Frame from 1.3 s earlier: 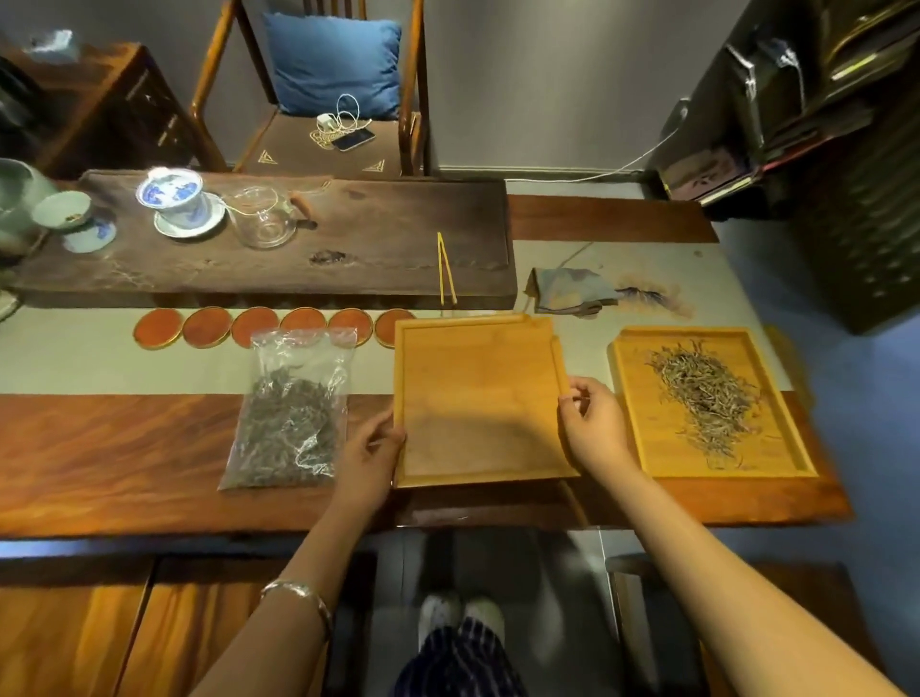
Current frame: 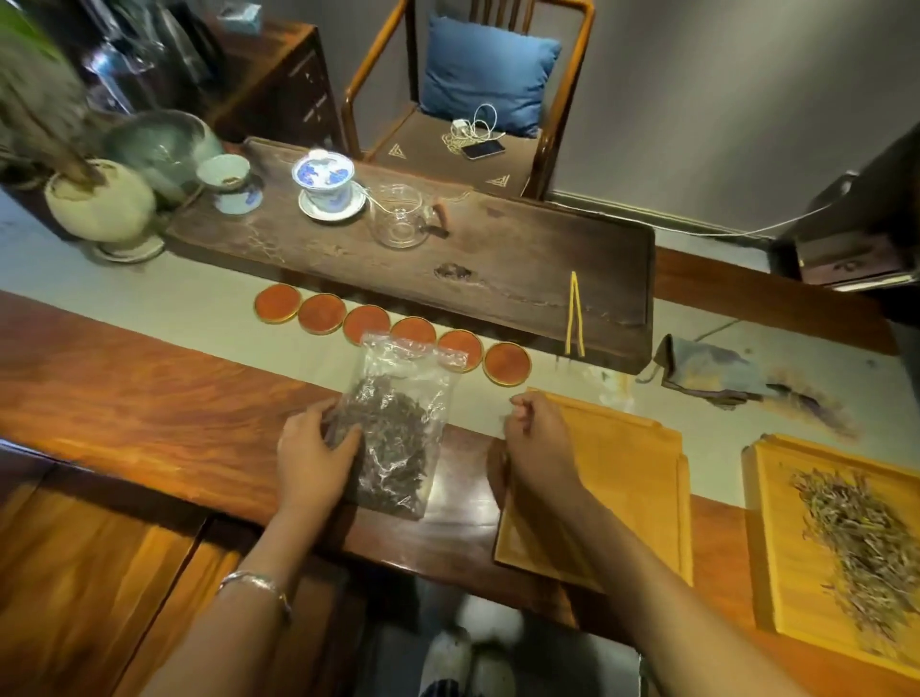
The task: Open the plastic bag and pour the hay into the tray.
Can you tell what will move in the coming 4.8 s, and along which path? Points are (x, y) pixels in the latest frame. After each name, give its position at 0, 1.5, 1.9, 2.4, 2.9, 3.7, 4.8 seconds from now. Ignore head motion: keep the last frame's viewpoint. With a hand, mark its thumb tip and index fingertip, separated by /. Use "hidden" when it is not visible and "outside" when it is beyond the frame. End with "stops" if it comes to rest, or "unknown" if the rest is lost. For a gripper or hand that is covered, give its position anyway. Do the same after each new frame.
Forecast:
clear plastic zip bag: (394, 428) (423, 425) (430, 446) (407, 448) (427, 426) (459, 437) (485, 408)
bunch of dried hay-like tea leaves: (385, 443) (419, 451) (425, 478) (406, 484) (425, 464) (454, 456) (480, 414)
left hand: (357, 427)/(335, 404) (423, 335)/(433, 393) (453, 384)/(439, 419) (449, 369)/(440, 420) (421, 393)/(396, 413) (400, 383)/(378, 406) (514, 452)/(451, 335)
right hand: (518, 409)/(512, 401) (456, 401)/(456, 404) (440, 420)/(464, 427) (431, 408)/(426, 427) (491, 390)/(478, 407) (545, 382)/(542, 387) (541, 472)/(543, 448)

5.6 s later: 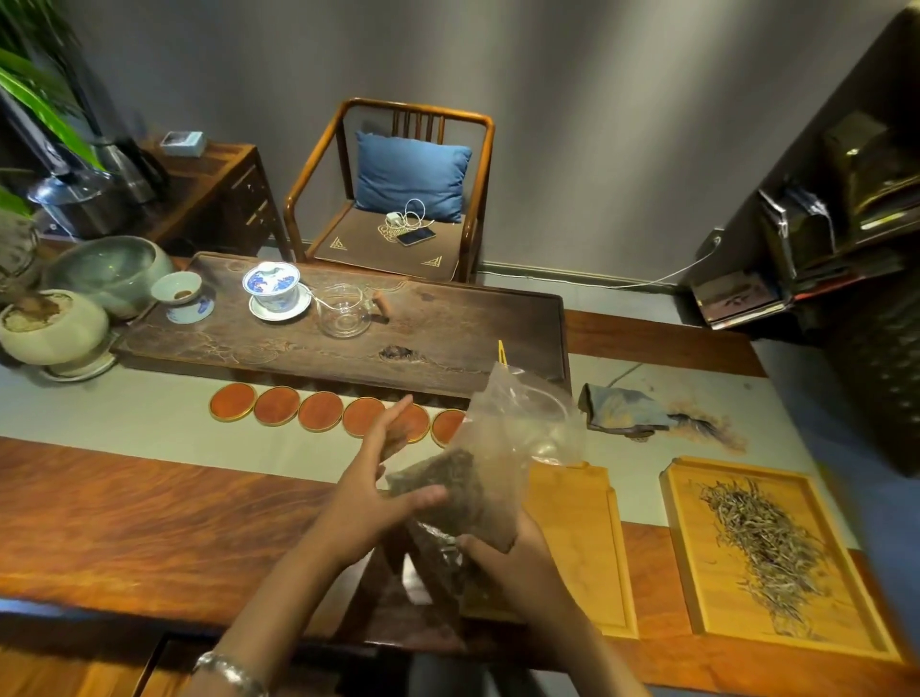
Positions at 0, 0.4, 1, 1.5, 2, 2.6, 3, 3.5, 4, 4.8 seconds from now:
clear plastic zip bag: (482, 467) (542, 522) (541, 541) (541, 551) (539, 549) (552, 547) (557, 541) (561, 538) (567, 537) (574, 526)
bunch of dried hay-like tea leaves: (448, 496) (521, 570) (529, 584) (538, 590) (545, 581) (552, 556) (557, 544) (558, 534) (562, 537) (567, 560)
left hand: (448, 493)/(408, 393) (516, 571)/(504, 530) (525, 581)/(510, 569) (516, 561)/(516, 588) (524, 565)/(523, 588) (524, 554)/(524, 563) (536, 547)/(496, 523) (487, 488)/(510, 505) (520, 524)/(539, 545) (524, 507)/(526, 483)
right hand: (462, 543)/(469, 504) (544, 571)/(525, 536) (553, 580)/(548, 562) (572, 569)/(560, 592) (587, 561)/(575, 604) (597, 537)/(583, 574) (603, 527)/(596, 554) (611, 493)/(597, 520) (614, 482)/(601, 487) (641, 475)/(617, 461)

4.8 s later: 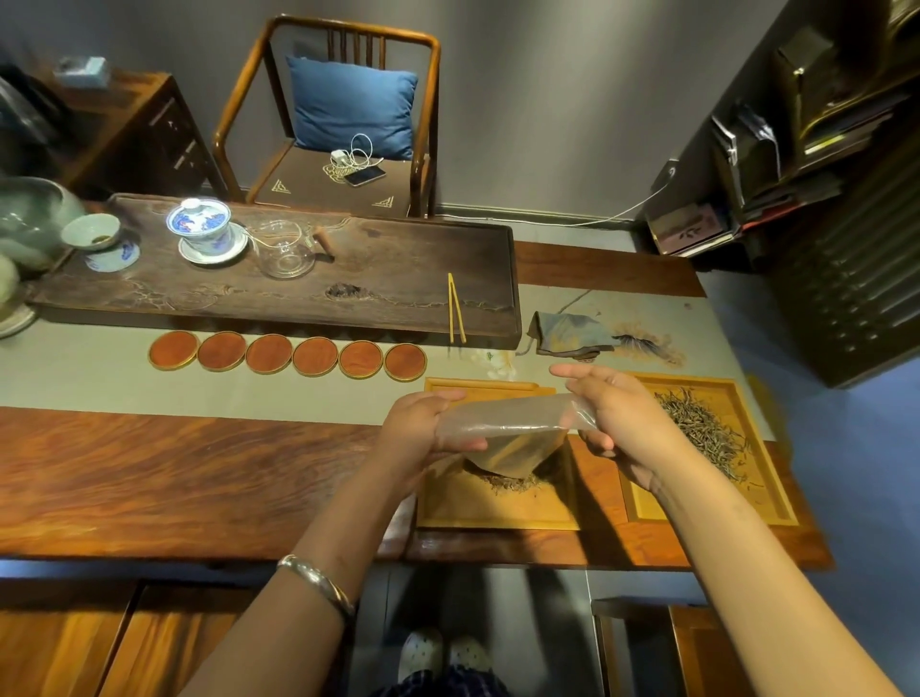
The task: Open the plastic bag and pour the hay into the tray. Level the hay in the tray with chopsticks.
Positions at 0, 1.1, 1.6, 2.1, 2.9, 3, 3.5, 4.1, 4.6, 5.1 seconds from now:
clear plastic zip bag: (513, 431) (521, 486) (524, 483) (449, 433) (344, 456) (333, 453) (327, 453) stops
bunch of dried hay-like tea leaves: (512, 466) (498, 450) (498, 450) (498, 450) (498, 450) (498, 450) (498, 450) (498, 450) (498, 450) (491, 458)
bamboo chopstick tongs: (454, 310) (454, 310) (454, 310) (454, 310) (454, 310) (454, 310) (454, 310) (457, 314) (541, 420) (507, 463)
left hand: (466, 418)/(470, 398) (471, 434)/(486, 464) (465, 431)/(475, 411) (396, 397)/(398, 386) (318, 436)/(308, 403) (351, 436)/(341, 400) (357, 411)/(353, 391) (428, 437)/(426, 415) (426, 441)/(424, 418) (421, 443)/(421, 419)
right hand: (572, 378)/(551, 369) (551, 456)/(540, 468) (585, 458)/(580, 470) (513, 393)/(509, 407) (378, 404)/(395, 404) (401, 373)/(410, 381) (462, 296)/(465, 289) (465, 310)/(463, 305) (548, 435)/(549, 432) (508, 485)/(517, 470)

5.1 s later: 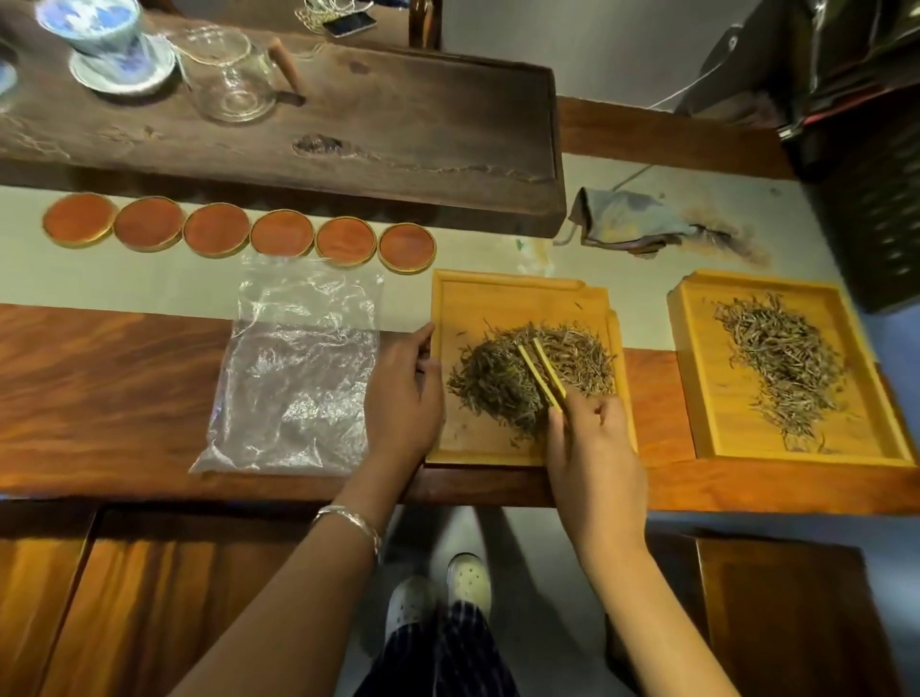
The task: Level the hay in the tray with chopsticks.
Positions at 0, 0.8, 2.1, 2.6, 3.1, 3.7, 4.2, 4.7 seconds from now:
bunch of dried hay-like tea leaves: (529, 375) (525, 371) (528, 378) (522, 376) (507, 372) (510, 364) (501, 369) (502, 367)
bamboo chopstick tongs: (551, 382) (521, 405) (499, 428) (535, 382) (512, 341) (487, 353) (521, 309) (523, 332)
right hand: (554, 411)/(563, 392) (527, 436)/(535, 410) (510, 455)/(515, 433) (545, 399)/(553, 385) (521, 361)/(533, 359) (500, 368)/(507, 350) (531, 320)/(542, 312) (536, 347)/(541, 332)

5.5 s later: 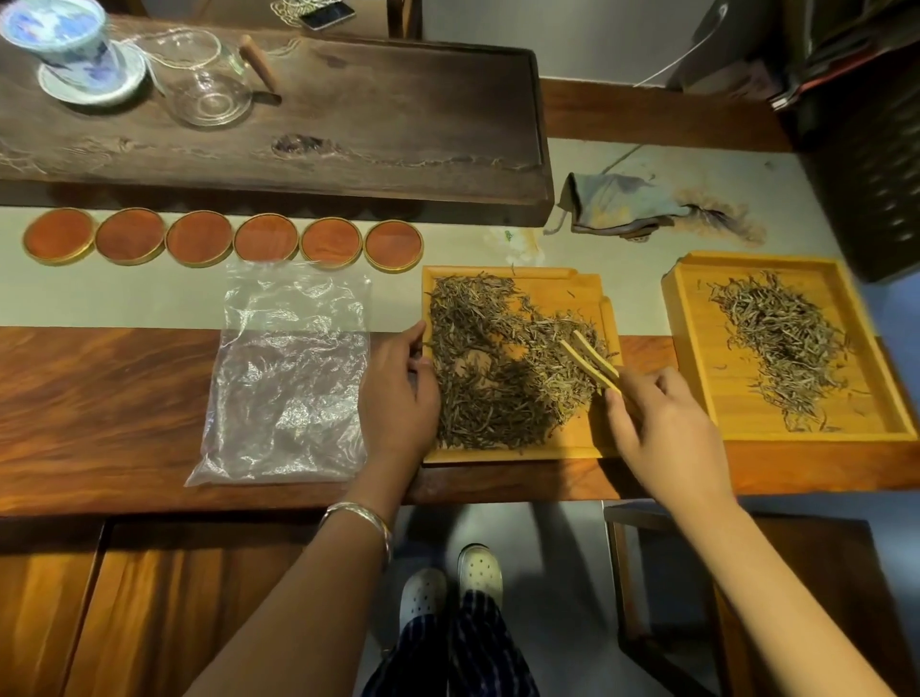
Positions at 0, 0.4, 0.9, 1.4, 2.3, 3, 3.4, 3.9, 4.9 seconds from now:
bamboo chopstick tongs: (598, 366) (600, 410) (604, 421) (565, 425) (633, 435) (583, 338) (584, 323) (603, 328) (609, 330)
right hand: (611, 394)/(616, 376) (617, 442)/(619, 412) (621, 454)/(624, 423) (580, 459)/(581, 421) (647, 474)/(651, 440) (599, 360)/(609, 345) (596, 337)/(605, 330) (620, 352)/(625, 337) (626, 349)/(633, 338)

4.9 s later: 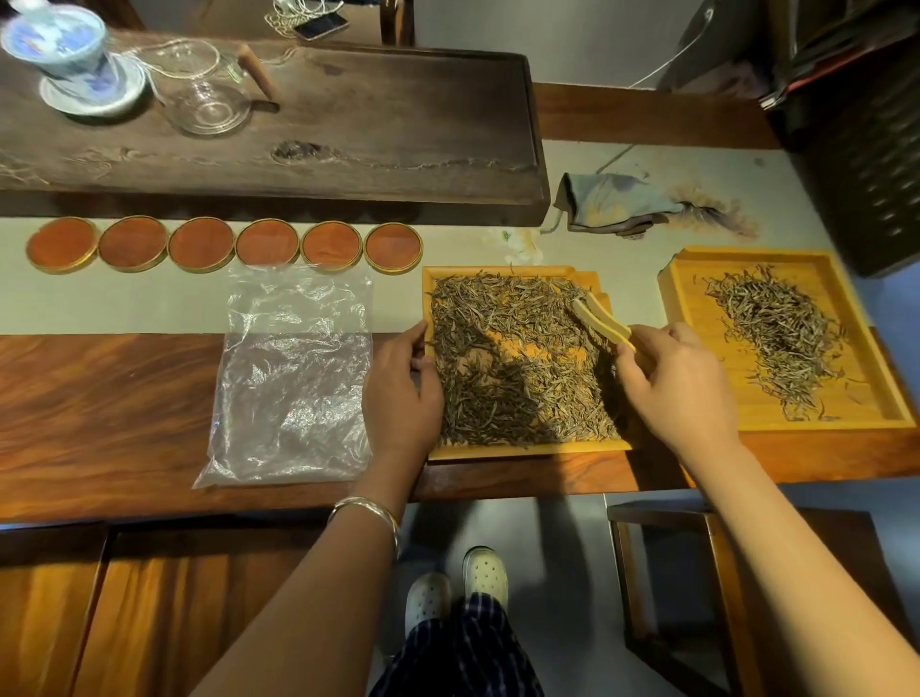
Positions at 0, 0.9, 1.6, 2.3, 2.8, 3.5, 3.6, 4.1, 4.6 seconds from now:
bamboo chopstick tongs: (608, 325) (558, 334) (516, 389) (531, 372) (499, 436) (504, 417) (513, 408) (551, 382) (512, 339)
right hand: (625, 343)/(632, 333) (570, 345)/(577, 333) (529, 408)/(530, 387) (543, 393)/(541, 367) (521, 463)/(518, 433) (526, 439)/(524, 410) (535, 431)/(534, 409) (564, 410)/(569, 388) (522, 356)/(530, 346)

